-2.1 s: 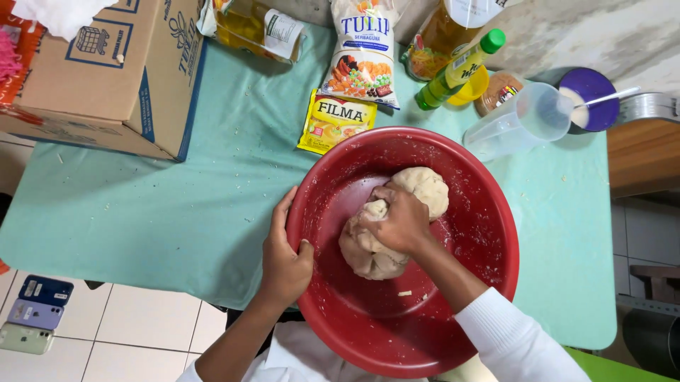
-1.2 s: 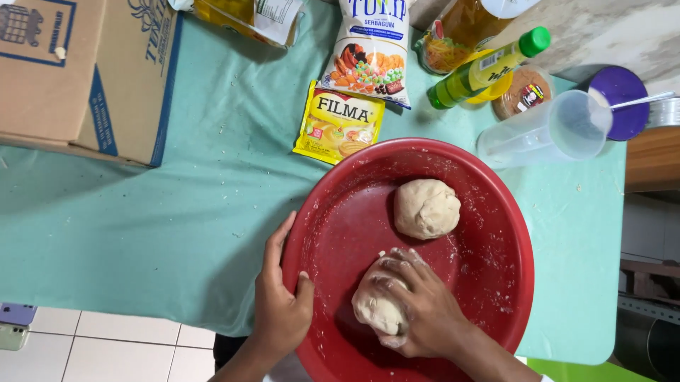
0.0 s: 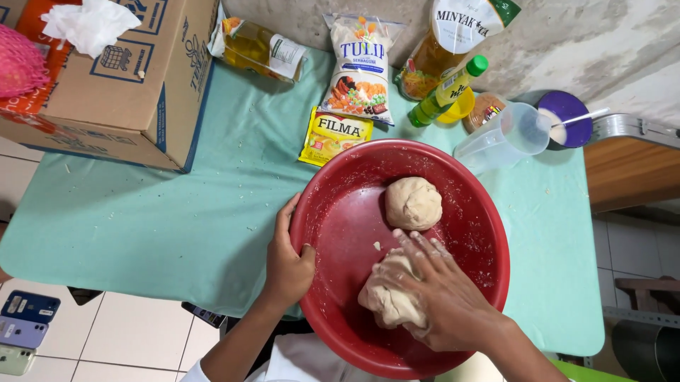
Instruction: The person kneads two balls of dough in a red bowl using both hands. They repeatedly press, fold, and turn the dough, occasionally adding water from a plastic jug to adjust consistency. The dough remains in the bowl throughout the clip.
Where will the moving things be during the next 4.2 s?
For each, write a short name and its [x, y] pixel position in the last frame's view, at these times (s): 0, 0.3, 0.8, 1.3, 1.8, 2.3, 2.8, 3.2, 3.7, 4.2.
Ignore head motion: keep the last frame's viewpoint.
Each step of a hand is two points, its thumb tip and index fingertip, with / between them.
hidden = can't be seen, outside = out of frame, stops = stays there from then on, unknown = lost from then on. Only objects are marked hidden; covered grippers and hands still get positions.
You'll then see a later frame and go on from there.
large pale dough ball: [395, 292] [389, 298] [367, 276] [361, 250] [410, 280] [396, 279] [377, 252] [409, 264] [421, 291] [401, 277]
right hand: [403, 329]/[380, 267] [388, 332]/[371, 274] [347, 286]/[354, 255] [340, 238]/[361, 216] [422, 315]/[416, 241] [383, 294]/[382, 266] [369, 237]/[364, 233] [406, 266]/[427, 242] [428, 333]/[410, 264] [388, 280]/[387, 266]

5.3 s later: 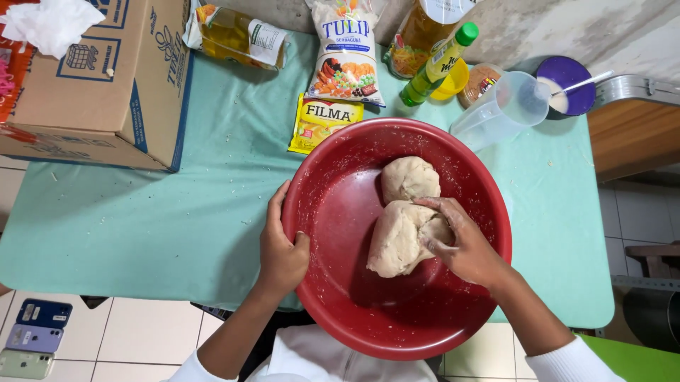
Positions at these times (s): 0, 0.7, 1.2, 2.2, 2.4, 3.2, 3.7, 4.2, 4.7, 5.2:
large pale dough ball: [406, 238] [396, 262] [399, 262] [388, 264] [389, 268] [402, 263] [391, 240] [376, 226] [389, 262] [366, 248]
left hand: [299, 237]/[288, 179] [300, 228]/[287, 181] [300, 230]/[287, 181] [300, 233]/[288, 182] [300, 234]/[286, 181] [305, 226]/[303, 185] [303, 230]/[300, 192] [307, 227]/[305, 187] [305, 224]/[310, 192] [300, 225]/[305, 191]
right hand: [419, 240]/[419, 202] [416, 265]/[420, 213] [419, 243]/[425, 224] [382, 267]/[397, 210] [384, 279]/[399, 223] [387, 289]/[394, 235] [353, 248]/[360, 224] [377, 232]/[402, 200] [398, 309]/[374, 239] [335, 263]/[349, 240]

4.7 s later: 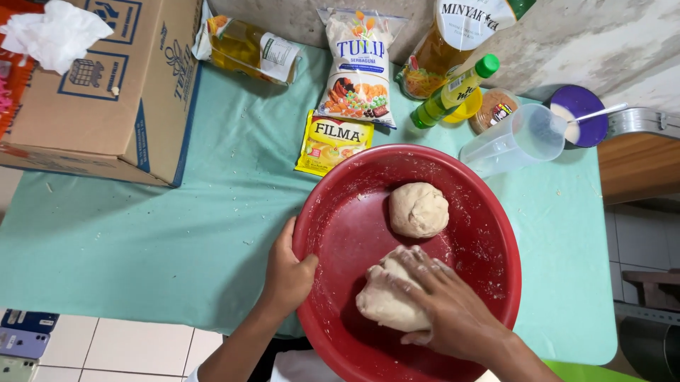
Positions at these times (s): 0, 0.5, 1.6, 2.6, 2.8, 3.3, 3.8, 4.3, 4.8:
large pale dough ball: [395, 294] [372, 279] [385, 295] [393, 284] [396, 278] [391, 298] [400, 294] [406, 272] [378, 286]
left hand: [313, 255]/[320, 220] [307, 255]/[314, 218] [375, 322]/[404, 282] [451, 298]/[444, 267] [456, 296]/[445, 264] [409, 330]/[417, 287] [430, 312]/[443, 302] [462, 303]/[457, 264] [376, 320]/[418, 289]
right hand: [403, 344]/[383, 272] [341, 295]/[357, 272] [491, 281]/[513, 259] [488, 284]/[507, 296] [488, 284]/[502, 289] [492, 290]/[503, 293] [490, 292]/[504, 297] [490, 290]/[503, 298] [499, 293]/[512, 293]

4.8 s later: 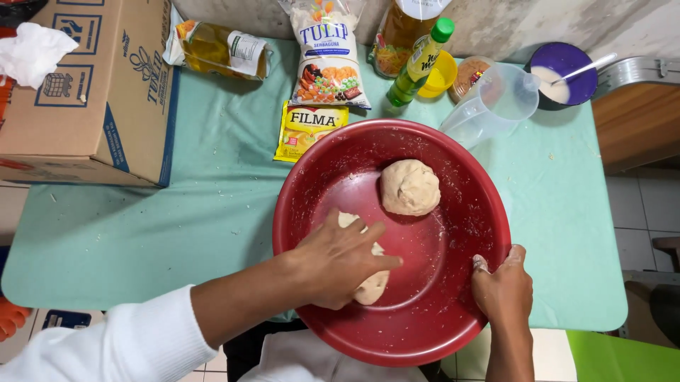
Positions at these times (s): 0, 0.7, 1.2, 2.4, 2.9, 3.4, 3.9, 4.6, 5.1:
large pale dough ball: [358, 260] [354, 239] [365, 233] [391, 262] [401, 255] [350, 258] [359, 258] [380, 241] [372, 246]
left hand: [354, 292]/[394, 259] [406, 263]/[392, 259] [416, 267]/[402, 246] [446, 279]/[445, 252] [455, 267]/[451, 239] [361, 259]/[381, 206] [368, 263]/[377, 238] [426, 221]/[415, 219] [423, 236]/[414, 221]
right hand: [482, 259]/[498, 259] [485, 271]/[501, 273] [488, 268]/[499, 265] [483, 270]/[498, 275] [485, 268]/[497, 265] stops

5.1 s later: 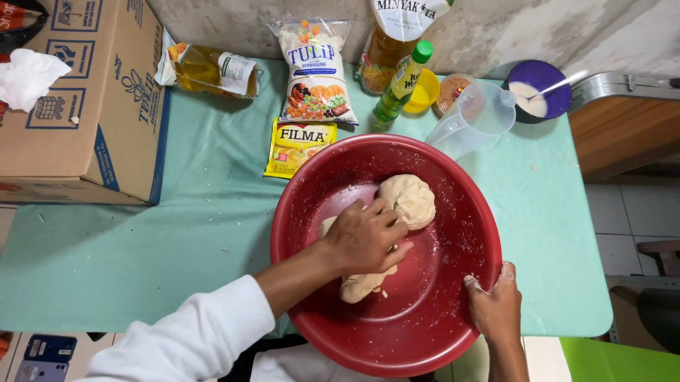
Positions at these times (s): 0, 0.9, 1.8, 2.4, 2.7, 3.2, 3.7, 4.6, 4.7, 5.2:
large pale dough ball: [361, 258] [366, 257] [363, 247] [356, 264] [356, 262] [379, 264] [359, 263] [366, 263] [369, 260] [381, 256]
left hand: [410, 247]/[402, 233] [428, 266]/[400, 246] [419, 253]/[411, 243] [368, 318]/[400, 257] [404, 296]/[400, 277] [439, 259]/[415, 263] [413, 277]/[401, 255] [415, 289]/[403, 257] [421, 281]/[405, 250] [417, 261]/[397, 233]

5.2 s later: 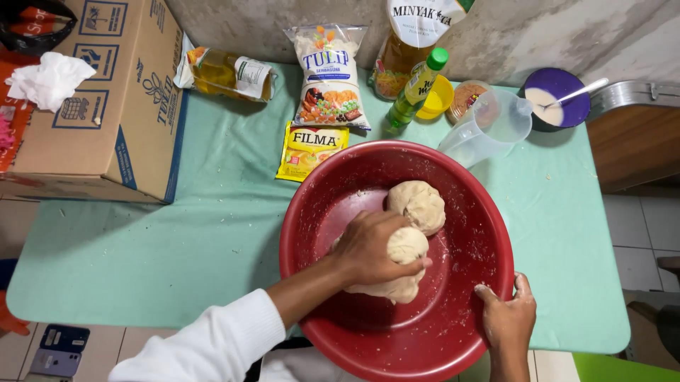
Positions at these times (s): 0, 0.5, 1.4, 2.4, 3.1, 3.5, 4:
large pale dough ball: [389, 260] [368, 263] [376, 273] [343, 248] [356, 259] [339, 238] [343, 240]
left hand: [425, 266]/[406, 237] [377, 259]/[373, 243] [290, 261]/[294, 224] [292, 259]/[291, 217] [289, 258]/[292, 223] [288, 259]/[292, 225] [290, 259]/[291, 218]
right hand: [481, 288]/[490, 282] [362, 301]/[377, 224] [380, 317]/[359, 279] [326, 232]/[339, 212] [351, 299]/[348, 255] [312, 249]/[324, 248] [336, 226]/[351, 210]

